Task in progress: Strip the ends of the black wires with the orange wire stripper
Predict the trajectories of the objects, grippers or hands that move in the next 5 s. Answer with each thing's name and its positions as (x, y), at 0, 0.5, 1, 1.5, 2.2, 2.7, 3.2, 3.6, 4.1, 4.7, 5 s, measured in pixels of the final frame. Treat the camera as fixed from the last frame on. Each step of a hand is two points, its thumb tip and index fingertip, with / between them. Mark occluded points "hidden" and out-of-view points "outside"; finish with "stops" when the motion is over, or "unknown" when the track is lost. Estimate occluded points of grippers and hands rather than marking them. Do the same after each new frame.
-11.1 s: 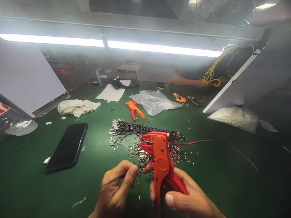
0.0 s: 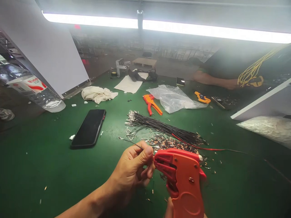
orange and red wire stripper: hidden hidden hidden (226, 175) (202, 181) (218, 156) (224, 153) (232, 157) (204, 163) (203, 160) (205, 161)
black wire with metal terminal: (138, 145) (135, 143) (132, 156) (144, 192) (140, 189) (138, 187) (138, 180) (139, 181) (148, 189) (149, 178) (131, 165)
left hand: (153, 145)/(147, 159) (153, 144)/(146, 157) (158, 157)/(157, 166) (171, 187)/(177, 193) (175, 199)/(180, 209) (156, 168)/(159, 182) (159, 170)/(162, 183) (159, 170)/(164, 176) (167, 181)/(174, 190) (162, 175)/(167, 187) (147, 157)/(150, 170)

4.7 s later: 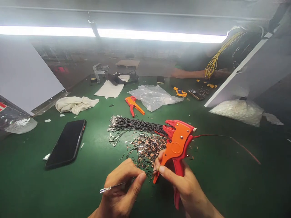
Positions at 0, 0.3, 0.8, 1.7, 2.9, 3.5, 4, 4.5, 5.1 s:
orange and red wire stripper: (176, 151) (175, 152) (157, 172) (165, 158) (169, 154) (175, 150) (153, 172) (148, 173) (154, 166)
black wire with metal terminal: (128, 181) (108, 173) (93, 177) (114, 217) (139, 191) (100, 169) (104, 183) (112, 208) (128, 192)
left hand: (141, 175)/(145, 185) (125, 162)/(128, 174) (113, 164)/(120, 176) (131, 184)/(129, 211) (157, 198)/(149, 214) (119, 157)/(122, 169) (124, 165)/(124, 183) (128, 177)/(132, 197) (132, 180)/(134, 199)
right hand: (159, 163)/(159, 159) (162, 180)/(157, 168) (155, 216)/(143, 202) (172, 198)/(150, 174) (172, 204)/(150, 162) (175, 186)/(158, 159) outside/(134, 184) outside/(137, 206) unknown

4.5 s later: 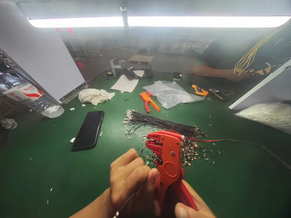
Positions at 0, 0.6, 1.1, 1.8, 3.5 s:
orange and red wire stripper: (170, 168) (175, 163) (179, 159) (190, 156) (173, 171)
black wire with metal terminal: (135, 194) (149, 182) (135, 184) (145, 165) (117, 163)
left hand: (148, 168)/(154, 188) (152, 172)/(156, 190) (150, 167)/(155, 180) (160, 165)/(157, 180) (132, 154)/(139, 165)

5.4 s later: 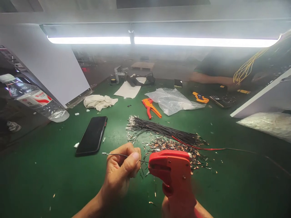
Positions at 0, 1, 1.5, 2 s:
black wire with metal terminal: (126, 156) (131, 150) (131, 148) (133, 152)
left hand: (137, 152)/(130, 171) (142, 145)/(140, 168) (142, 141)/(140, 163) (148, 147)/(144, 162)

